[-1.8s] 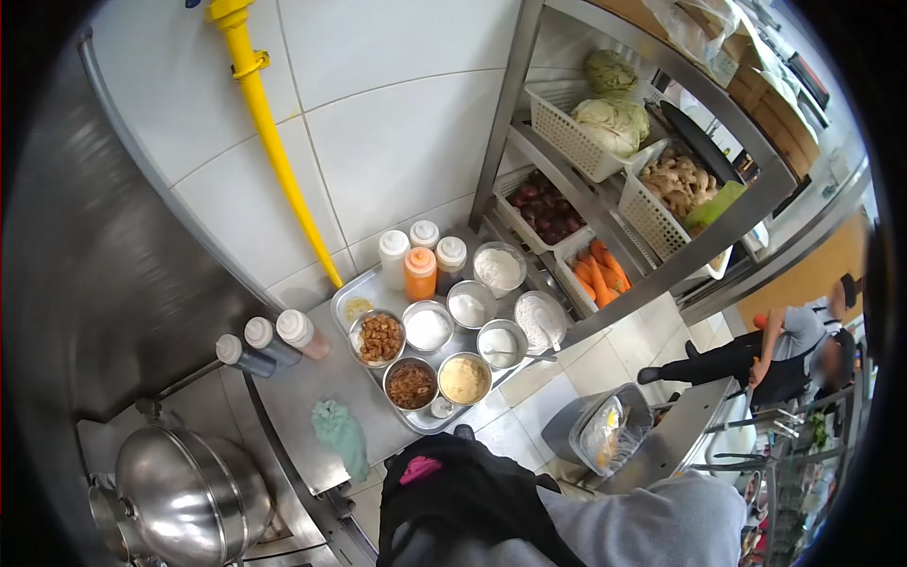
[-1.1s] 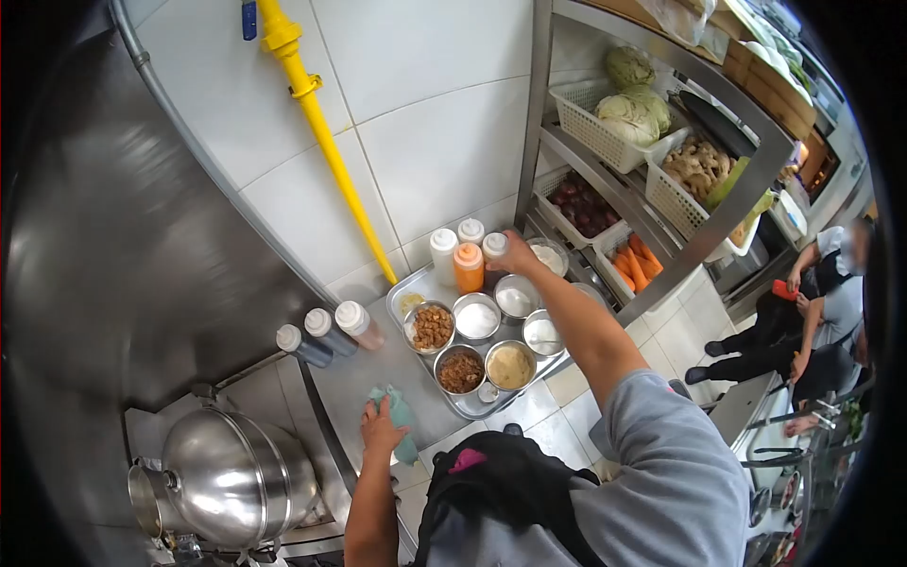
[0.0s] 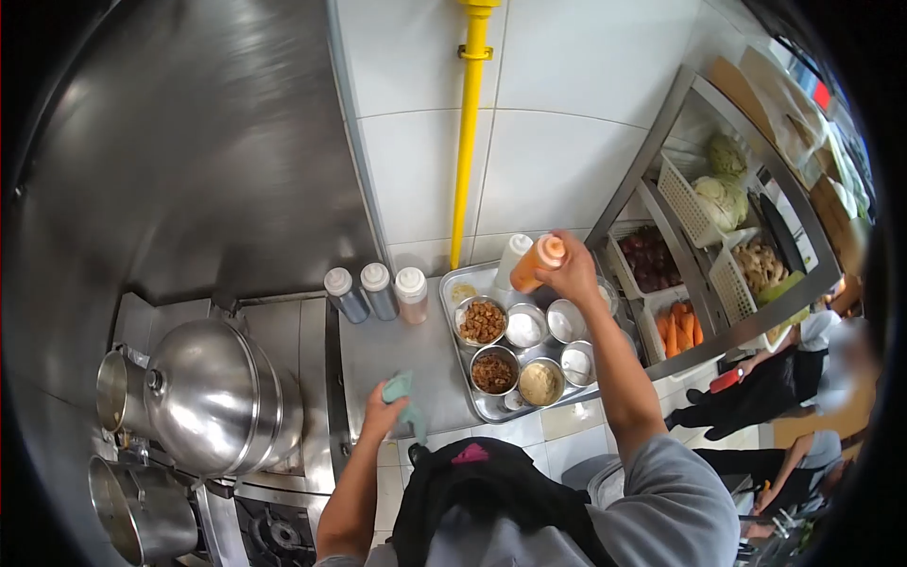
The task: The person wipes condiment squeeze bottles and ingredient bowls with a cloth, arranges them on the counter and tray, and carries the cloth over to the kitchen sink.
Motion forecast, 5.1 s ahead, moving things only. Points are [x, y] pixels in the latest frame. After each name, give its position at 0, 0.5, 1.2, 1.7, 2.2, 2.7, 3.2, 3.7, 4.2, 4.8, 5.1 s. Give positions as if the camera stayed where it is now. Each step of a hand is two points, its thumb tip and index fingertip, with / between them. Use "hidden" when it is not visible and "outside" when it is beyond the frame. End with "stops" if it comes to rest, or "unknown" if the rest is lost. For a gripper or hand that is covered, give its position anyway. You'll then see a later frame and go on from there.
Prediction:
green cleaning cloth: [402, 400] [415, 348] [418, 434] [388, 435] [400, 377] [390, 397] [414, 386] [404, 388] [407, 406] [432, 399] [422, 402]
orange sauce squeeze bottle: [537, 264] [437, 326] [381, 349] [368, 324] [357, 321] stops
white translucent squeeze bottle: [513, 259] [513, 259] [513, 259] [513, 259] [506, 265] [461, 284] [387, 322] stops
brown sauce squeeze bottle: hidden [556, 277] [556, 277] [556, 277] [556, 277] [556, 277] [556, 277] [556, 278] [557, 261] [434, 376] [413, 377]
left hand: [404, 396]/[399, 382] [383, 327]/[401, 311] [398, 398]/[409, 409] [370, 400]/[385, 408] [405, 351]/[385, 327] [393, 369]/[378, 354] [413, 353]/[399, 339] [408, 360]/[407, 360] [397, 374]/[413, 373] [403, 359]/[432, 353] [390, 369]/[415, 361]
right hand: [538, 266]/[554, 231] [436, 344]/[435, 285] [369, 360]/[368, 319] [388, 312]/[402, 284] [504, 264]/[522, 234] [463, 292]/[469, 250] [392, 329]/[386, 295] [549, 272]/[580, 255] [563, 262]/[577, 239] [444, 396]/[436, 345] [408, 397]/[409, 346]

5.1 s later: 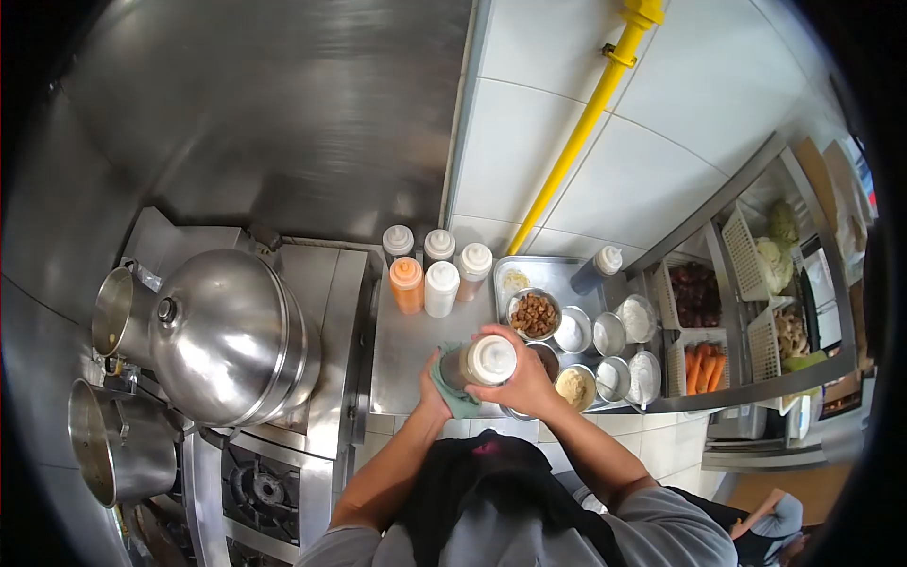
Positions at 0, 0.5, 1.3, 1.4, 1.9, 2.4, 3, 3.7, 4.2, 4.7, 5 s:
green cleaning cloth: [452, 383] [436, 383] [465, 353] [474, 354] [476, 339] [472, 347] [424, 388] hidden hidden hidden hidden
brown sauce squeeze bottle: [479, 363] [481, 298] [474, 288] stops
dark sauce squeeze bottle: [595, 269] [595, 269] [598, 269] [598, 269] [607, 268] [517, 339] [502, 332] [442, 340] [453, 347] [465, 356] [461, 357]
left hand: [440, 345]/[467, 342] [428, 351]/[437, 356] [484, 333]/[475, 325] [490, 333]/[481, 322] [490, 319]/[485, 316] [462, 322]/[485, 312] [429, 365]/[429, 364] [461, 388]/[459, 359] unknown
right hand: [474, 385]/[486, 330] [469, 305]/[491, 276] [592, 262]/[618, 257] [594, 264]/[617, 258] [610, 274]/[625, 255] [513, 359]/[524, 308] [501, 349]/[516, 308] [454, 376]/[477, 342] [444, 373]/[469, 332] [481, 450]/[490, 427] [505, 479]/[524, 457]

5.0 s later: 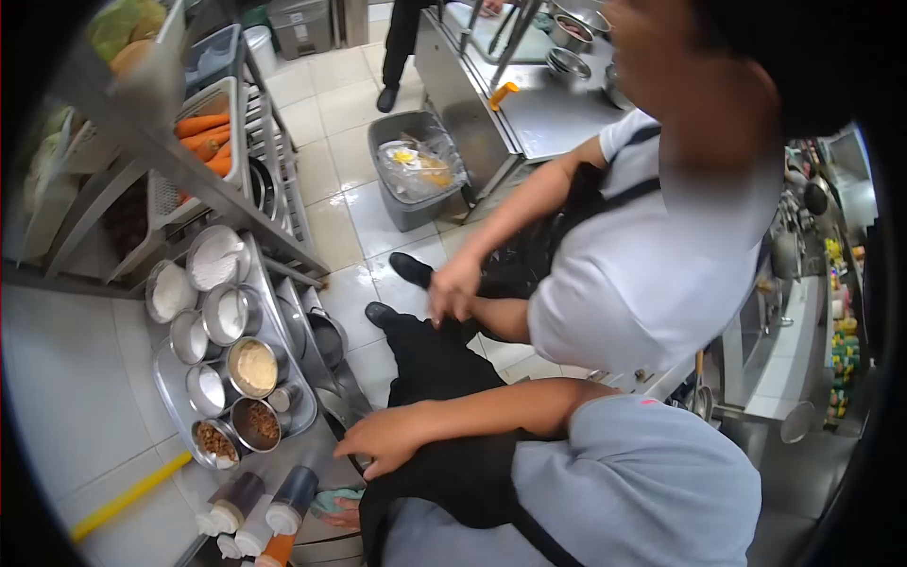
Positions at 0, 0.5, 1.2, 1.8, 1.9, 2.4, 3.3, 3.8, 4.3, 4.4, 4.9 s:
right hand: [370, 472]/[338, 450] [547, 298]/[545, 306] [443, 275]/[451, 279] [324, 311]/[335, 313] [293, 372]/[304, 374] [175, 502]/[196, 492] [204, 515]/[226, 508] [291, 527]/[251, 522] [239, 394]/[236, 392] [241, 315]/[240, 316] [245, 237]/[250, 242]

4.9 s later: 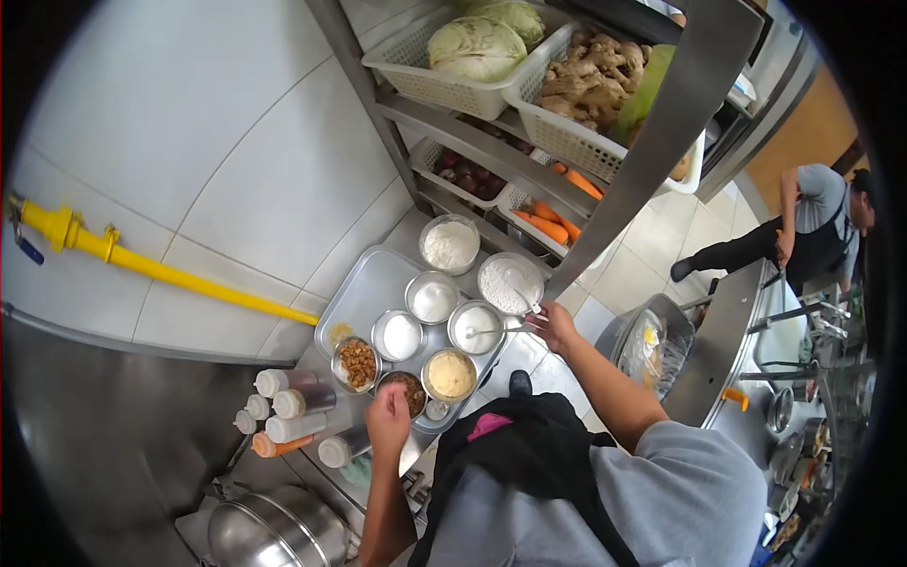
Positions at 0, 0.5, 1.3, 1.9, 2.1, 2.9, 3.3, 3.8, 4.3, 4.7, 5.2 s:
green cleaning cloth: [354, 472] [354, 472] [354, 472] [354, 472] [354, 472] [354, 472] [354, 472] [354, 472] [358, 467] [521, 476] [706, 449]
plastic tub of white powder with spoon: [510, 282] [512, 282] [531, 303] [595, 359] [646, 430] [732, 459] [757, 466] stops
plastic tub of flour: [449, 245] [449, 245] [449, 245] [450, 246] [447, 240] [623, 393] [689, 457] [739, 432] stops
left hand: [401, 388]/[404, 387] [480, 322]/[478, 316] [443, 437]/[448, 432] [424, 253]/[415, 254] [426, 238]/[424, 245] unknown
right hand: [541, 299]/[537, 300] [536, 296]/[536, 296] [556, 308]/[558, 309] [610, 377]/[610, 379] [650, 446]/[651, 444] unknown

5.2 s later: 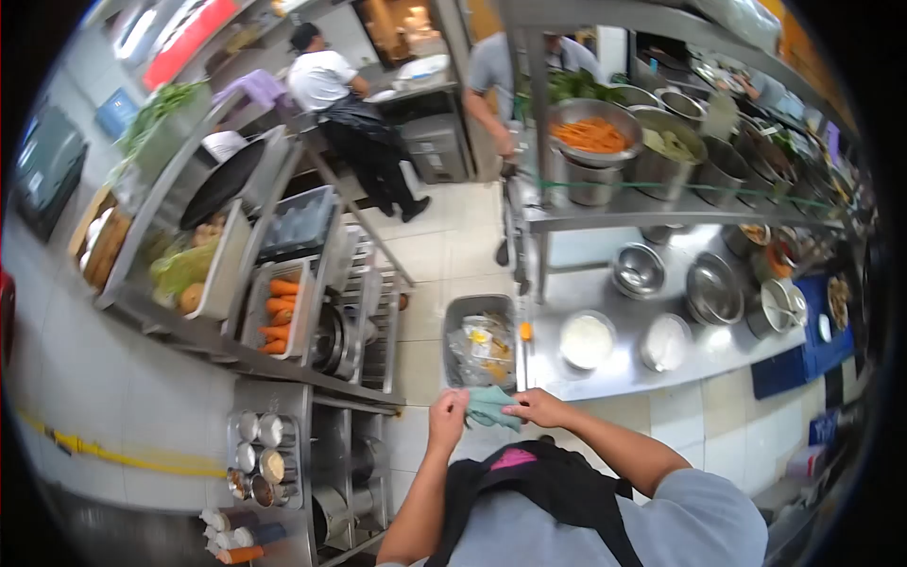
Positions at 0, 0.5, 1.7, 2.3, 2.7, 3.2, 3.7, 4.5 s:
green cleaning cloth: [490, 407] [530, 371] hidden hidden [552, 377] [553, 377] [553, 376] hidden
plastic tub of flour: [587, 340] [587, 340] [576, 365] stops
left hand: [464, 392]/[462, 402] [519, 353]/[513, 353] [572, 330]/[571, 325] [552, 341]/[551, 335] [549, 345]/[545, 338] [552, 342]/[548, 338] [550, 346]/[547, 341] [556, 335]/[553, 331]
right hand: [503, 410]/[511, 414] [622, 325]/[619, 322] [590, 332]/[589, 329] [590, 332]/[588, 330] [579, 334]/[578, 331] [581, 333]/[581, 330] [580, 329]/[580, 326] [574, 328]/[571, 326]

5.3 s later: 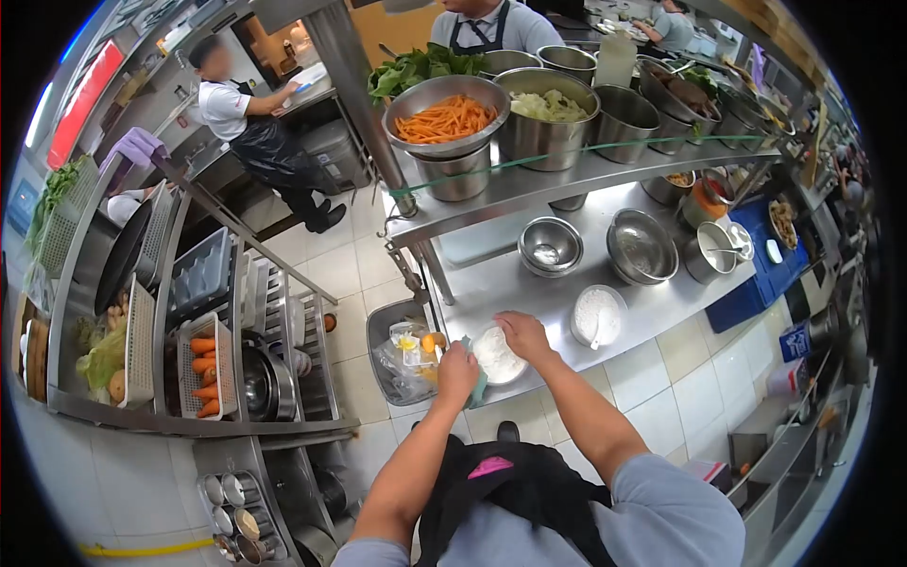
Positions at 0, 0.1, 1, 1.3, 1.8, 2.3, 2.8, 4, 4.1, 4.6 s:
green cleaning cloth: [475, 377] [472, 378] [474, 378] [472, 381] [483, 381] [473, 381] [473, 364] [491, 398] [487, 398] [467, 400]
plastic tub of flour: [499, 354] [501, 359] [497, 358] [497, 359] [505, 331] [511, 321] [499, 334] [495, 286] stops
left hand: [472, 351]/[465, 348] [473, 344]/[466, 340] [474, 348]/[466, 347] [471, 346]/[462, 345] [484, 364]/[476, 364] [463, 363]/[458, 363] [449, 346]/[454, 345] [482, 367]/[493, 368] [477, 368]/[488, 368] [453, 373]/[464, 371]
right hand: [501, 316]/[499, 314] [492, 321]/[489, 319] [496, 322]/[495, 320] [497, 321]/[495, 316] [529, 304]/[528, 299] [542, 308]/[543, 315] [532, 325]/[535, 330] [518, 287]/[518, 294] [517, 289]/[516, 297] [628, 291]/[625, 288]

